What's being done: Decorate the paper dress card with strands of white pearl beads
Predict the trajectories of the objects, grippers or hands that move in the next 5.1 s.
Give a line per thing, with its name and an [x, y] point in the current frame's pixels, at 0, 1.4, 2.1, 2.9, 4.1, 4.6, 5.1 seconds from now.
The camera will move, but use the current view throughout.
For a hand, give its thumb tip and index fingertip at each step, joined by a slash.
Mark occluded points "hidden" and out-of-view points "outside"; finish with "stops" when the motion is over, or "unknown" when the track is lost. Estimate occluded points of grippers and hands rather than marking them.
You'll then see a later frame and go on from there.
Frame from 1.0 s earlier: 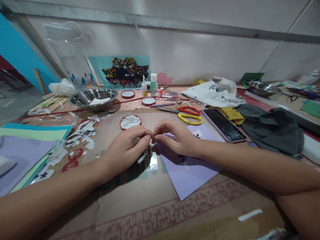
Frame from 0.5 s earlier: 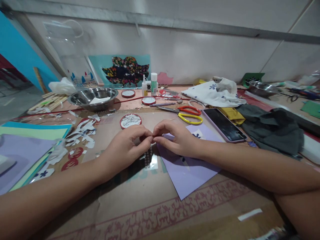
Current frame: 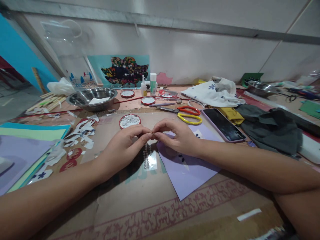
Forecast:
left hand: [151, 135]/[154, 140] [111, 116]/[103, 122] [148, 146]/[151, 145] [148, 146]/[151, 143] [149, 148]/[151, 140] [122, 114]/[118, 119] [113, 110]/[117, 109]
right hand: [155, 135]/[153, 134] [154, 135]/[154, 136] [152, 141]/[152, 145] [152, 147]/[151, 150] [155, 151]/[155, 154] [156, 151]/[156, 154] [157, 144]/[154, 147]

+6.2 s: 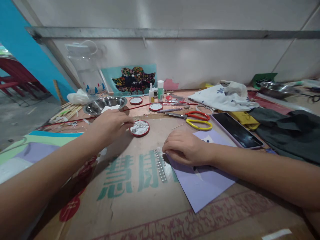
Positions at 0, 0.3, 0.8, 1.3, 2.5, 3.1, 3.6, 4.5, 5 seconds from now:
left hand: [133, 124]/[133, 127] [134, 133]/[136, 135] [135, 133]/[134, 135] [137, 129]/[140, 131] [139, 125]/[142, 123] [149, 129]/[151, 129] [164, 144]/[166, 140] [163, 145]/[163, 147] [163, 148]/[163, 151]
right hand: [167, 152]/[163, 154] [167, 151]/[164, 154] [167, 152]/[163, 154] [166, 152]/[163, 154] [166, 152]/[162, 154] [166, 149]/[162, 150] [165, 146]/[162, 146] [164, 147]/[165, 148] [164, 149]/[164, 150]

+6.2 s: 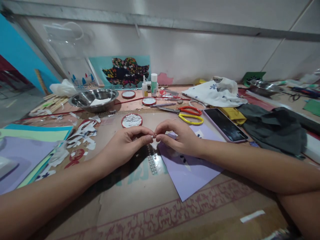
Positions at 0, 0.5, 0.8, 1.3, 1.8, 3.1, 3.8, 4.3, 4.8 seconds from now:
left hand: [154, 137]/[156, 139] [154, 135]/[154, 140] [150, 136]/[150, 143] [153, 136]/[153, 142] [156, 140]/[156, 144] [151, 142]/[154, 148] [150, 147]/[150, 152] [150, 142]/[150, 150] [153, 140]/[154, 147]
right hand: [157, 137]/[156, 136] [157, 138]/[156, 135] [156, 137]/[156, 134] [155, 138]/[155, 136] [156, 140]/[155, 140] [155, 143]/[156, 143] [157, 139]/[154, 142] stops

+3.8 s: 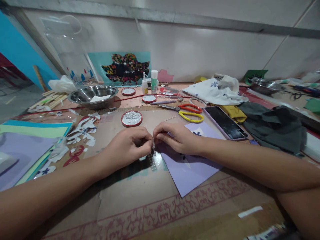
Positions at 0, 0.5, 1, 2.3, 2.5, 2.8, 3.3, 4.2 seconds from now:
left hand: [149, 144]/[150, 149] [150, 139]/[149, 147] [153, 137]/[154, 144] [152, 136]/[149, 145] [151, 135]/[149, 145] [151, 137]/[149, 145] [152, 138]/[151, 146] [153, 137]/[152, 146]
right hand: [157, 136]/[154, 139] [156, 138]/[154, 138] [156, 137]/[155, 137] [152, 142]/[153, 139] [152, 141]/[153, 139] [152, 140]/[153, 139] [153, 143]/[154, 140] [158, 80]/[150, 72]

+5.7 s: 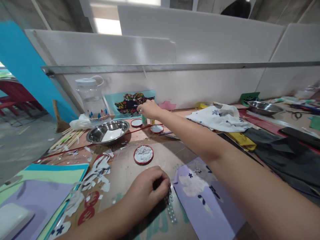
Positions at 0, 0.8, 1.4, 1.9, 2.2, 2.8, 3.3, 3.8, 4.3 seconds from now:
left hand: [167, 182]/[169, 189] [164, 172]/[164, 182] [163, 177]/[163, 185] [166, 170]/[169, 180] [165, 171]/[163, 183] [146, 158]/[142, 160] [137, 152]/[140, 144] [163, 181]/[165, 183] [164, 184]/[167, 185]
right hand: [140, 112]/[138, 111] [171, 179]/[171, 176] [169, 176]/[168, 177] [170, 171]/[169, 171] [171, 171]/[170, 173] [173, 175]/[170, 177] [172, 178]/[170, 179] [170, 183]/[169, 186] [167, 185]/[166, 189]

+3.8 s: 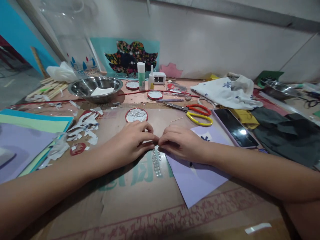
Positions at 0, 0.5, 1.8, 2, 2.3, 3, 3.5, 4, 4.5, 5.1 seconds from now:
left hand: [154, 143]/[156, 146] [155, 145]/[158, 148] [154, 146]/[156, 147] [156, 150]/[155, 151] [158, 152]/[155, 153] [158, 153]/[155, 155] [137, 116]/[137, 115] [135, 121]/[136, 124] [135, 117]/[134, 116] [136, 117]/[132, 120]
right hand: [161, 145]/[160, 148] [158, 147]/[157, 151] [166, 151]/[163, 155] [166, 151]/[162, 155] [165, 152]/[162, 156] [165, 152]/[164, 157] [167, 150]/[165, 154] [167, 148]/[163, 152] [167, 149]/[163, 153] [216, 124]/[219, 113]

